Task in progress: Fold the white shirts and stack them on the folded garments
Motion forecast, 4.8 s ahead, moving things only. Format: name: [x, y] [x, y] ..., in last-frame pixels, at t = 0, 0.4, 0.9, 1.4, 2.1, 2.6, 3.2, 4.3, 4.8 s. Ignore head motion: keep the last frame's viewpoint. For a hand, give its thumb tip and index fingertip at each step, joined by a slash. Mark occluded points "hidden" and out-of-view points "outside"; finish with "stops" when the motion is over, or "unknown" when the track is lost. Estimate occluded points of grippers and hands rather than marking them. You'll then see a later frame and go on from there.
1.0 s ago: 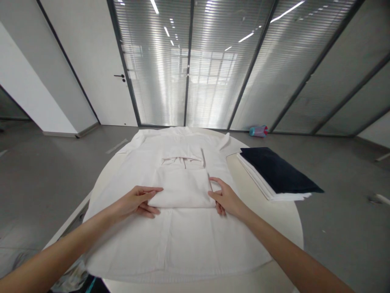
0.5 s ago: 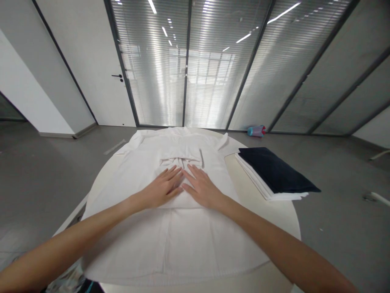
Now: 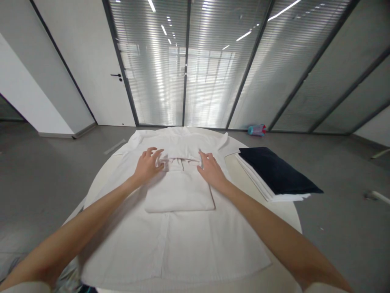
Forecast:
small folded white shirt: [180, 182] [180, 182] [180, 183] [179, 183] [179, 183] [179, 183] [180, 183] [178, 157] [179, 157]
left hand: [163, 165]/[164, 153] [166, 166]/[168, 156] [164, 167]/[168, 164] [154, 180]/[163, 170] [184, 165]/[191, 162] [182, 163]/[187, 159] [182, 163]/[183, 163] unknown
right hand: [199, 167]/[198, 154] [199, 167]/[191, 157] [198, 168]/[194, 164] [204, 193]/[197, 187] [176, 205]/[172, 206] [177, 207]/[172, 205] [177, 208]/[171, 205] [175, 145]/[174, 144] [196, 144]/[198, 151]

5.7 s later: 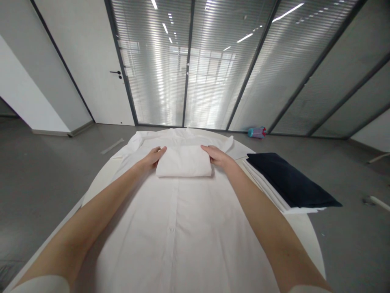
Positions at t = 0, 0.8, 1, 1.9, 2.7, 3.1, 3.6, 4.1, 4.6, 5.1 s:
small folded white shirt: [184, 161] [183, 159] [183, 159] [187, 147] [187, 162] stops
left hand: [169, 147]/[166, 151] [167, 147]/[164, 152] [167, 147]/[164, 152] [168, 154]/[168, 147] [168, 165]/[162, 157] [169, 165]/[164, 159] [173, 167]/[165, 167] [171, 168]/[159, 171] [171, 169]/[169, 168] [173, 166]/[164, 171]
right hand: [198, 147]/[198, 148] [200, 147]/[200, 146] [198, 148]/[201, 149] [206, 154]/[204, 144] [207, 166]/[208, 158] [205, 168]/[205, 160] [205, 167]/[204, 157] [206, 167]/[211, 158] [205, 165]/[210, 168] [202, 168]/[204, 167]

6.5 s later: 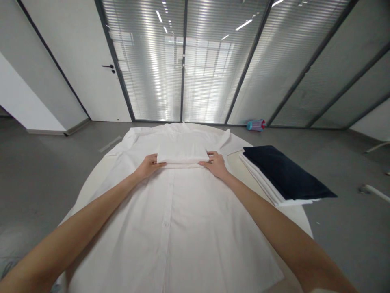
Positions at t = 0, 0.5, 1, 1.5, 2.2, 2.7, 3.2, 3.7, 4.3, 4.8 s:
left hand: [168, 164]/[161, 169] [165, 164]/[155, 167] [164, 164]/[156, 167] [179, 163]/[182, 148] [178, 165]/[185, 155] [172, 166]/[180, 156] [172, 166]/[179, 155] [173, 166]/[179, 156] [173, 166]/[180, 155] [180, 152]/[183, 148]
right hand: [198, 162]/[203, 164] [200, 163]/[205, 165] [200, 165]/[205, 166] [186, 163]/[182, 152] [189, 164]/[182, 155] [192, 164]/[186, 155] [193, 164]/[186, 154] [192, 165]/[187, 155] [192, 165]/[187, 155] [188, 150]/[183, 145]

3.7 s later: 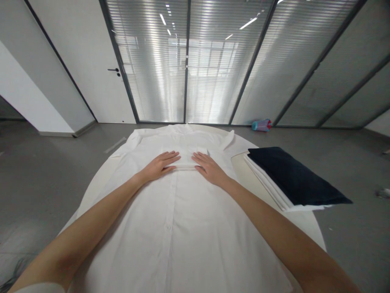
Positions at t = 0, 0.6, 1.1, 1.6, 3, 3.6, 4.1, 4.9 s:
left hand: [175, 168]/[182, 157] [175, 168]/[183, 157] [183, 154]/[185, 149] [181, 158]/[180, 146] [178, 158]/[177, 149] [178, 158]/[177, 149] [177, 157]/[178, 149] [173, 155]/[172, 148]
right hand: [195, 166]/[189, 157] [195, 167]/[189, 157] [190, 152]/[186, 147] [191, 156]/[194, 146] stops

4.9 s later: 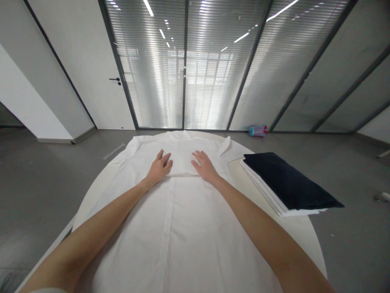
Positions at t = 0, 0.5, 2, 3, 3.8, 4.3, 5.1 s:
small folded white shirt: [184, 164] [184, 164] [184, 164] [184, 164] [183, 158] [271, 147] [284, 173]
left hand: [171, 161]/[170, 155] [171, 161]/[171, 155] [171, 161]/[170, 154] [171, 161]/[170, 155] [169, 165]/[166, 150] [233, 134]/[230, 130] [255, 152]/[255, 156]
right hand: [191, 161]/[191, 154] [191, 161]/[191, 154] [176, 172]/[177, 159] [192, 153]/[190, 151] [197, 154]/[203, 150] [299, 155]/[300, 142] [316, 178]/[309, 175]

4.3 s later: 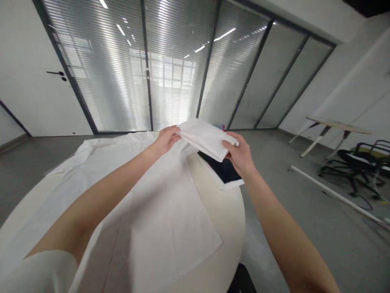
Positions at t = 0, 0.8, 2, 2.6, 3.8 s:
small folded white shirt: [206, 138] [223, 158] [219, 159] stops
left hand: [181, 130]/[179, 127] [204, 144]/[205, 148] [163, 166]/[164, 159] [102, 166]/[99, 159] [140, 175]/[140, 164]
right hand: [221, 141]/[225, 133] [239, 158]/[238, 157] [204, 142]/[206, 140] [170, 150]/[177, 146] [158, 160]/[160, 153]

